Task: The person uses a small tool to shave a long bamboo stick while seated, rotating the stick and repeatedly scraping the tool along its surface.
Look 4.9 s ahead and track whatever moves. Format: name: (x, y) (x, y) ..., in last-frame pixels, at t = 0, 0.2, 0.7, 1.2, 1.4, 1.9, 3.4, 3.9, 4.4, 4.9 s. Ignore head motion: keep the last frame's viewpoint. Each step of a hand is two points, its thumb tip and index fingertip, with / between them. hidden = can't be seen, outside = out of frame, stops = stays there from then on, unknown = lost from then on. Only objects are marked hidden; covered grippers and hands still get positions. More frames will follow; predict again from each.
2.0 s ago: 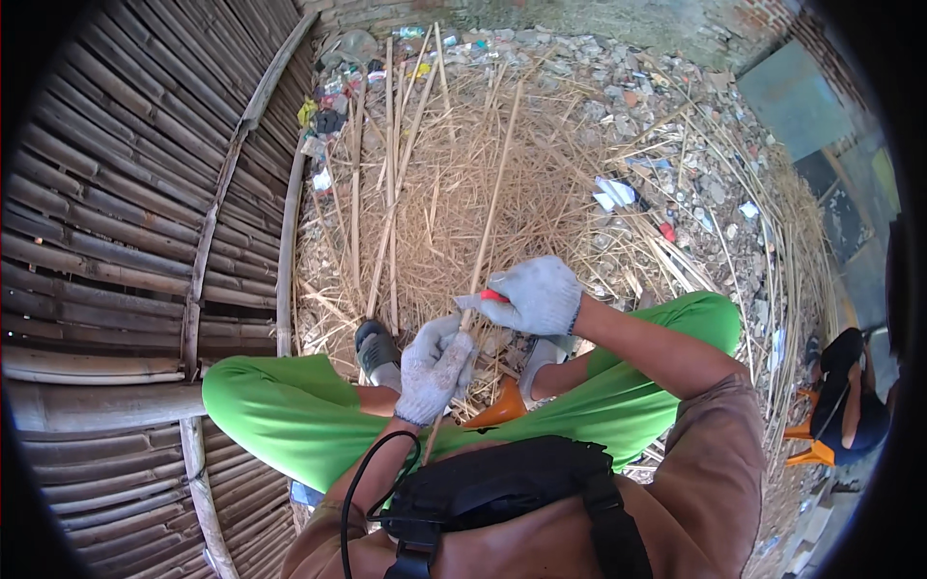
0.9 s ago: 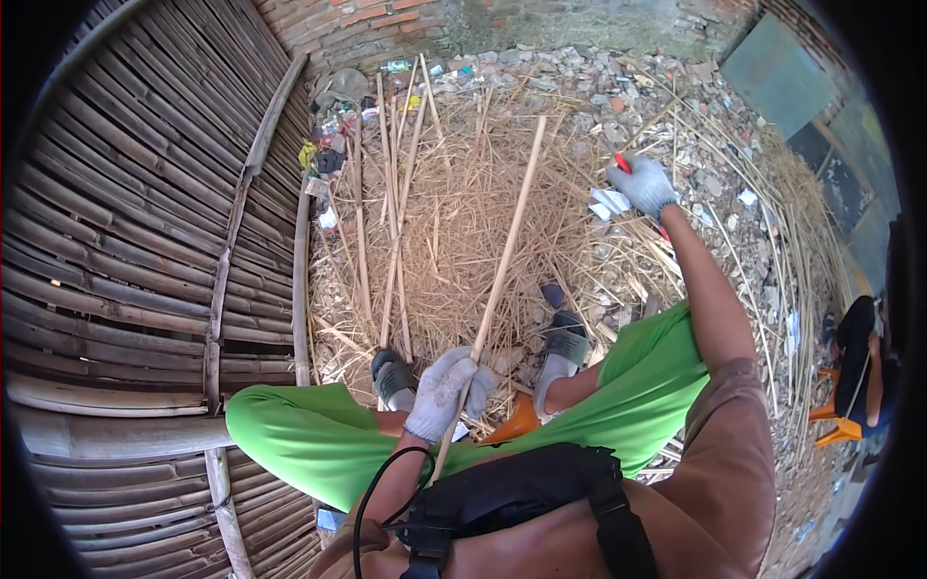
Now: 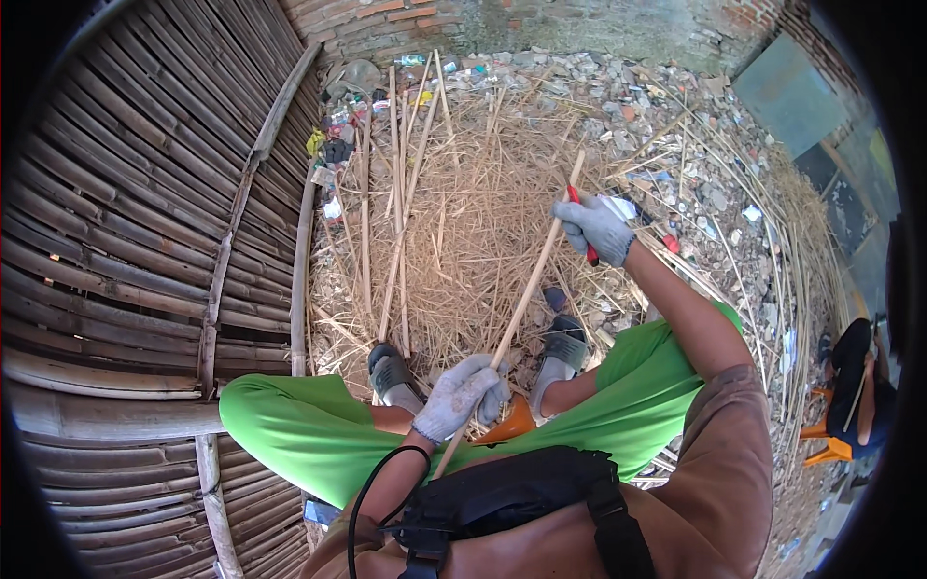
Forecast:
long bamboo stick: (517, 316) (514, 314) (510, 315) (496, 320) (499, 322) (516, 312) (485, 332) (534, 315) (516, 318) (556, 312)
red-handled knife: (577, 203) (572, 202) (572, 193) (540, 236) (548, 223) (573, 193) (529, 239) (597, 195) (568, 212) (634, 178)
left hand: (491, 374)/(503, 367) (491, 369)/(501, 362) (487, 371)/(497, 365) (501, 330)/(496, 320) (505, 340)/(496, 329) (502, 352)/(515, 354) (505, 300)/(506, 300) (526, 348)/(521, 341) (508, 354)/(505, 346) (530, 367)/(524, 351)
right hand: (554, 207)/(565, 213) (549, 208)/(561, 217) (552, 196)/(556, 208) (518, 243)/(524, 259) (528, 230)/(533, 244) (549, 193)/(545, 211) (500, 244)/(516, 257) (573, 192)/(573, 209) (542, 211)/(553, 230) (610, 169)/(607, 184)

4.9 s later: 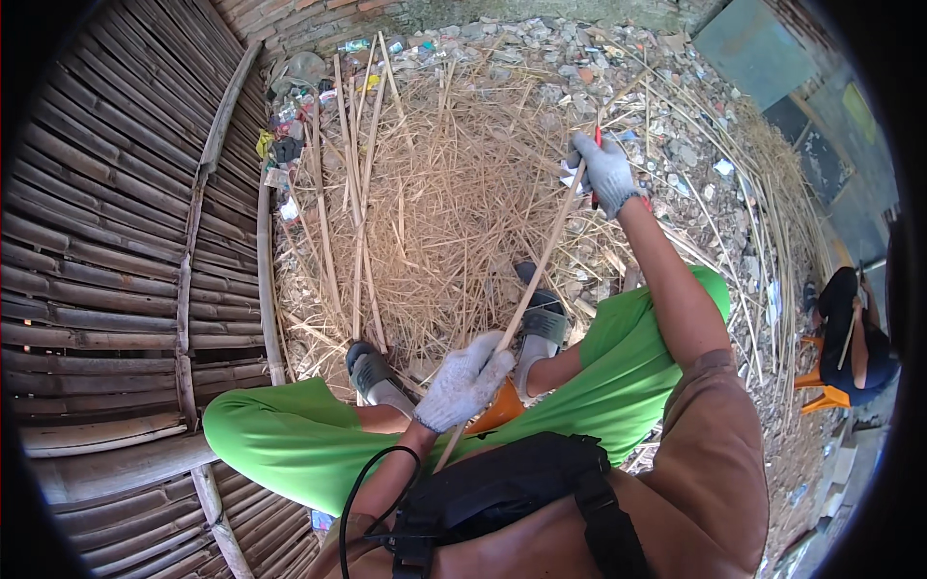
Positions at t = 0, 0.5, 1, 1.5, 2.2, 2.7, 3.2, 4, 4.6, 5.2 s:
long bamboo stick: (529, 292) (490, 286) (492, 282) (475, 278) (450, 275) (474, 263) (485, 264) (434, 277) (449, 270) (428, 292)
red-handled knife: (598, 142) (531, 190) (533, 183) (509, 215) (474, 261) (512, 188) (575, 111) (452, 304) (593, 118) (451, 300)
left hand: (507, 356)/(500, 337) (485, 339)/(478, 328) (487, 338)/(477, 323) (466, 325)/(470, 321) (448, 322)/(451, 321) (455, 336)/(464, 338) (453, 362)/(458, 360) (426, 337)/(435, 327) (441, 351)/(447, 336) (415, 338)/(431, 325)
right hand: (571, 135)/(569, 151) (501, 196)/(514, 208) (504, 186)/(517, 202) (487, 207)/(499, 216) (464, 270)/(492, 268) (490, 203)/(503, 208) (566, 115)/(572, 125) (442, 307)/(466, 299) (587, 108)/(589, 113) (439, 312)/(468, 307)

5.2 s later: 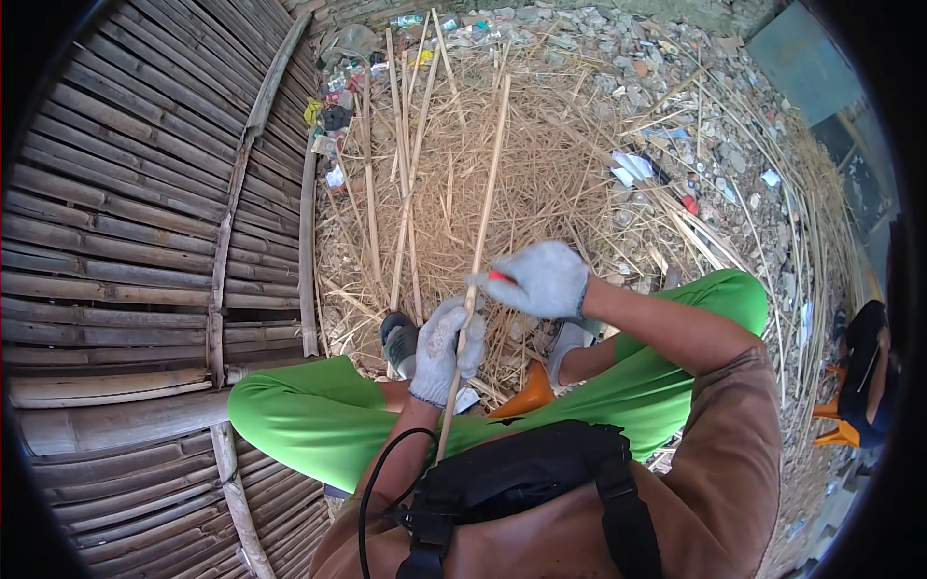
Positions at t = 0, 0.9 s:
red-handled knife: (498, 276) (518, 235)
left hand: (458, 311)/(475, 300) (478, 323)/(489, 317)
right hand: (486, 287)/(514, 286) (503, 243)/(536, 251)

